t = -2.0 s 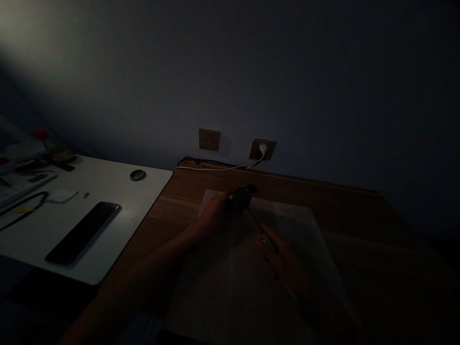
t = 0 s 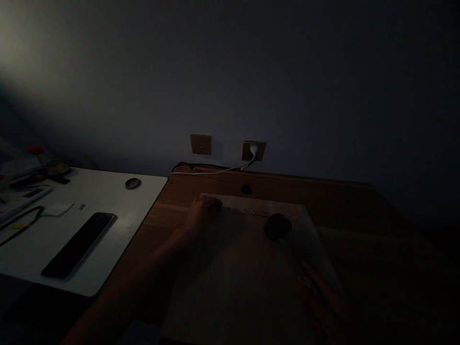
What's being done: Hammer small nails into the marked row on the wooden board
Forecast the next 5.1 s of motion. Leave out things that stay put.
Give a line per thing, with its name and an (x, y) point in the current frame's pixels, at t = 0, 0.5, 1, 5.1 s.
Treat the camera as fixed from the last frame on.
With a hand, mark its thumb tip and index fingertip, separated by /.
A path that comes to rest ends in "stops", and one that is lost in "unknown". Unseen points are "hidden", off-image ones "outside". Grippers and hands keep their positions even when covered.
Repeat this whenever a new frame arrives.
black-headed mallet with pale handle: (292, 255) (265, 241) (238, 221) (283, 277)
left hand: (216, 209)/(222, 207) (217, 210)/(221, 208) (214, 211)/(218, 200) (185, 285)/(204, 281)
right hand: (300, 276)/(298, 264) (270, 259)/(269, 244) (236, 233)/(235, 222) (354, 313)/(339, 291)

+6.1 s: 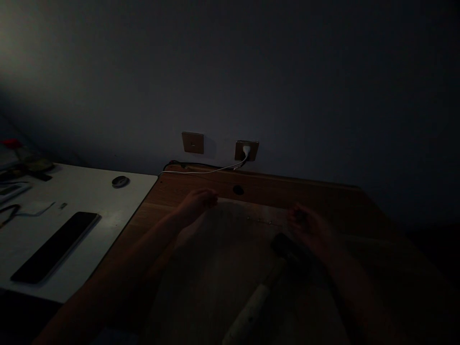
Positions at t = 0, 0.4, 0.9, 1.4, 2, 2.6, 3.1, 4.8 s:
left hand: (216, 195)/(217, 198) (217, 212)/(224, 206) (218, 202)/(221, 202) (221, 212)/(220, 214) (226, 203)/(222, 209) (232, 209)/(229, 214) (236, 212)/(230, 216) (237, 263)/(250, 253)
right hand: (295, 202)/(292, 216) (267, 220)/(273, 223) (267, 219)/(270, 221) (273, 200)/(274, 209) (261, 207)/(265, 212) (249, 219)/(255, 220) (267, 197)/(268, 208) (298, 241)/(289, 231)

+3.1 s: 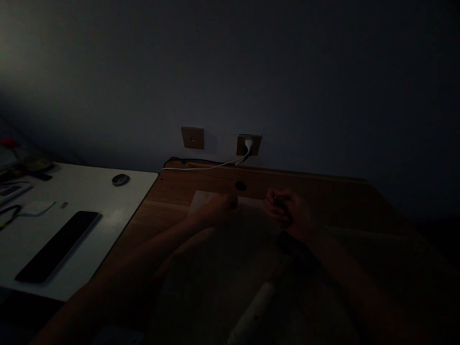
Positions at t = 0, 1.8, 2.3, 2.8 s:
left hand: (239, 208)/(233, 212) (241, 260)/(254, 250) (166, 295)/(175, 270) (117, 278)/(123, 262)
right hand: (272, 192)/(273, 204) (306, 238)/(295, 228) unknown

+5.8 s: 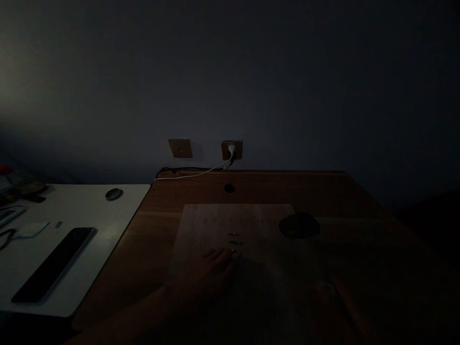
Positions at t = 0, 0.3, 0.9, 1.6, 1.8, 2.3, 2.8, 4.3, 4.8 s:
left hand: (229, 273)/(239, 265) (242, 240)/(246, 241) (269, 220)/(279, 219) (274, 223)/(280, 213) (274, 223)/(281, 214) (273, 223)/(281, 206) (274, 224)/(279, 208) (240, 226)/(241, 229) (259, 221)/(267, 221)

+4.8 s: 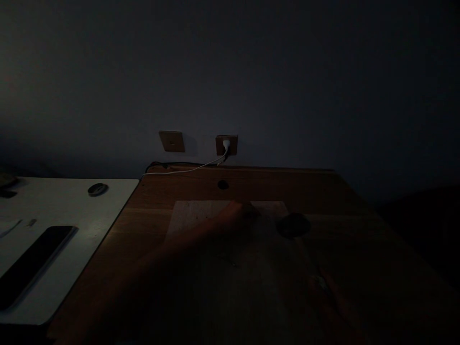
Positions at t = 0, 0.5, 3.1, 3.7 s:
black-headed mallet with pale handle: hidden (308, 250) (292, 264) (273, 240)
left hand: (252, 219)/(260, 218) (254, 219)/(262, 219) (242, 218)/(248, 219) (244, 221)/(250, 204)

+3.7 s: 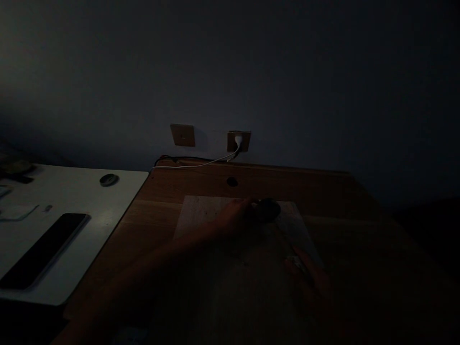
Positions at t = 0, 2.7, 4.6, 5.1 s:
black-headed mallet with pale handle: (283, 240) (293, 258) hidden hidden
left hand: (254, 220)/(260, 202) (241, 215)/(247, 214) (229, 215)/(237, 214) (227, 216)/(232, 220)
right hand: (288, 257)/(287, 247) (301, 281)/(297, 267) unknown

